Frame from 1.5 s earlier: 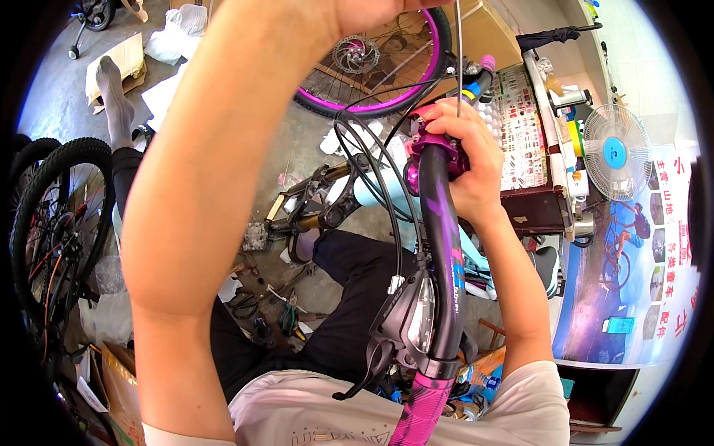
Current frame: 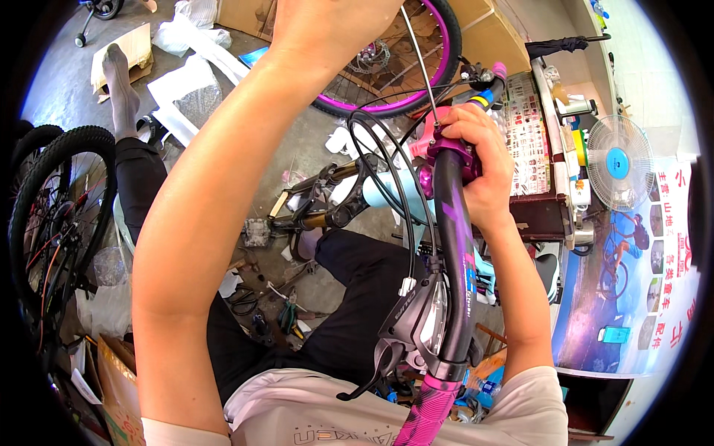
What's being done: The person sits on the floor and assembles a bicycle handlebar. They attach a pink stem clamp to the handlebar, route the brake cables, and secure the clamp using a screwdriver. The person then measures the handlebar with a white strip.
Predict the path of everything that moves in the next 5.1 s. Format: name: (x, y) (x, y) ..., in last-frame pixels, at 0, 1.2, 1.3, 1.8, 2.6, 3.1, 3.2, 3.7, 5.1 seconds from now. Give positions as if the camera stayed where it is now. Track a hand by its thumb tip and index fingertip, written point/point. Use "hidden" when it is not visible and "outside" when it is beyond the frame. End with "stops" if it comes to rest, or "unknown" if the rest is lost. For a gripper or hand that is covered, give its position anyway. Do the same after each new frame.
black and yellow T-handle hex screwdriver: (411, 31) (433, 35) (430, 38) (432, 38) (435, 45) (420, 47) (414, 54) (446, 58) (463, 58)
left hand: outside outside outside outside (439, 18)/(440, 17) (434, 17)/(437, 19) outside/(424, 2) (462, 19)/(461, 18) (479, 43)/(478, 30)

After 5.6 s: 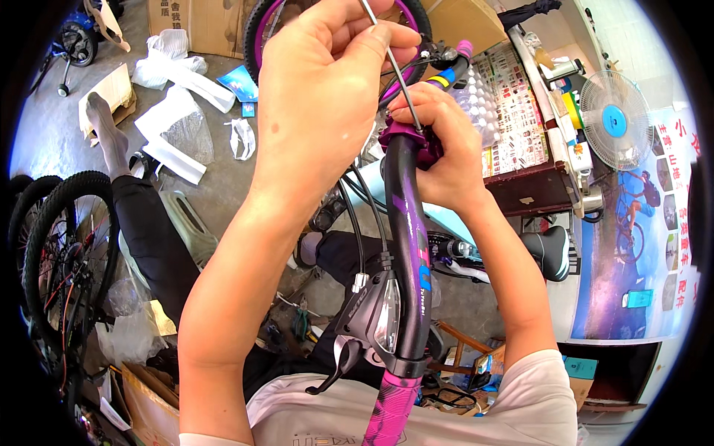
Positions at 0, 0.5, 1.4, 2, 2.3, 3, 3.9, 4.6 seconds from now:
black handlebar with pink grips and stem clamp: (402, 151) (398, 151) (398, 152) (396, 150) (398, 149) (387, 144) (379, 137) (382, 135)
black and yellow T-handle hex screwdriver: (378, 28) (374, 12) (370, 13) (371, 15) (340, 42) (282, 376) (268, 374) (255, 384)
left hand: (408, 23)/(404, 9) (399, 32)/(392, 1) (394, 26)/(384, 1) (384, 19)/(380, 1) outside outside/(315, 383) (339, 428)/(304, 383) outside/(286, 397)
right hand: (399, 143)/(407, 118) (399, 143)/(404, 120) (398, 144)/(403, 120) (396, 146)/(403, 119) (395, 143)/(404, 117) (390, 142)/(399, 117) (425, 94)/(398, 83) (428, 78)/(414, 67)

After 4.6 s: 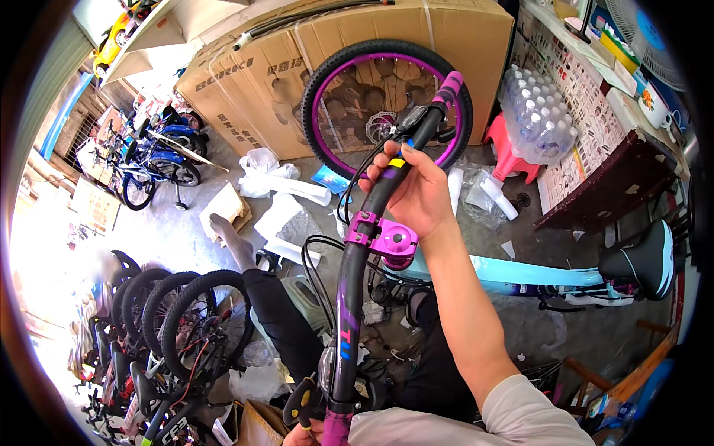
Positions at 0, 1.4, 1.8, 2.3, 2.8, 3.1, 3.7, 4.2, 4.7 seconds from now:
black handlebar with pink grips and stem clamp: (361, 233) (370, 229) (369, 227) (373, 227) stops
black and yellow T-handle hex screwdriver: (300, 405) (216, 288) (250, 256) (213, 183) (218, 180) (222, 177) (237, 158) stops
left hand: outside/(327, 422) (225, 299)/(228, 279) (255, 255)/(259, 247) (200, 177)/(232, 169) (204, 174)/(238, 167) (208, 169)/(242, 163) (269, 171)/(273, 151) (229, 162)/(221, 144) (209, 168)/(211, 137)
right hand: (407, 149)/(389, 149) (377, 135)/(383, 153) stops

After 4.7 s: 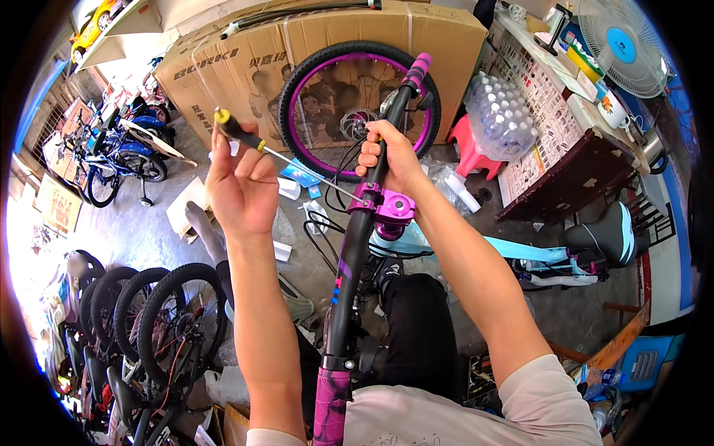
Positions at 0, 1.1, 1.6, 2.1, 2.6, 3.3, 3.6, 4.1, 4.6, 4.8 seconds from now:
left hand: (214, 140)/(218, 110) (218, 122)/(259, 102) (213, 119)/(233, 127) (223, 124)/(249, 129) (220, 114)/(267, 130) (215, 112)/(260, 131) (217, 111)/(257, 135) (217, 107)/(258, 134) stops

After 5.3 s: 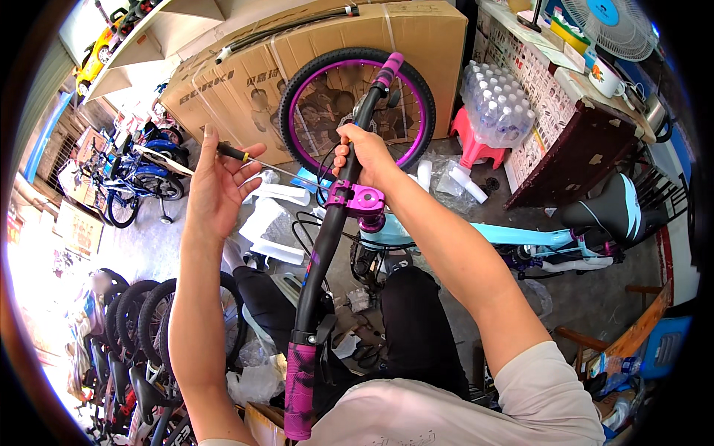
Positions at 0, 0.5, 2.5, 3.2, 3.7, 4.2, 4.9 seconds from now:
black handlebar with pink grips and stem clamp: (339, 198) (343, 199) (336, 202) (325, 202) stops
left hand: (211, 130)/(249, 143) (204, 140)/(235, 149) (299, 414)/(286, 387) (226, 378)/(214, 343) (236, 376)/(216, 339) (239, 370)/(222, 345) (232, 359)/(220, 339)
right hand: (338, 131)/(345, 140) (340, 130)/(349, 139) (341, 121)/(348, 131) (360, 127)/(358, 143) (378, 126)/(349, 143) (359, 131)/(367, 152) (356, 132)/(364, 151)

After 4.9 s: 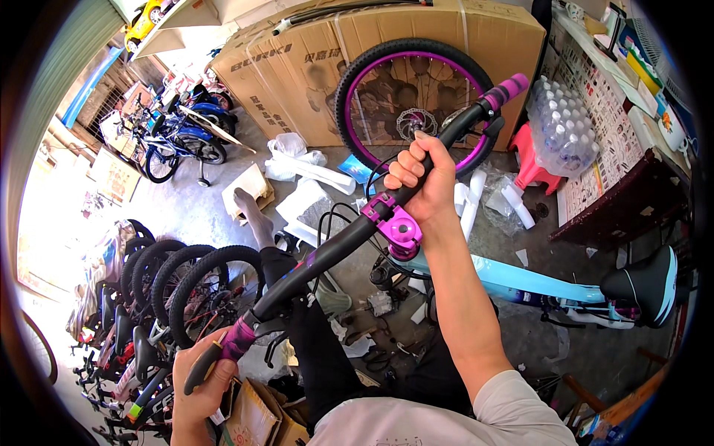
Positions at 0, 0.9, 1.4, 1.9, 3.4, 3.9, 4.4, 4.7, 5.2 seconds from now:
black handlebar with pink grips and stem clamp: (377, 211) (377, 213) (378, 212) (377, 212) (390, 216) stops
black and yellow T-handle hex screwdriver: hidden hidden hidden hidden (256, 127) (264, 126) (276, 115) (283, 116) (289, 104)
left hand: (238, 360)/(231, 332) (216, 355)/(224, 329) (209, 353)/(214, 327) (211, 354)/(218, 330) (258, 129)/(249, 104) (264, 126)/(257, 103) (277, 99)/(279, 99) (257, 96)/(282, 94) (259, 106)/(289, 86)
right hand: (421, 135)/(426, 159) (445, 140)/(413, 157) (439, 156)/(404, 166) (435, 155)/(400, 165) (405, 174)/(390, 193) stops

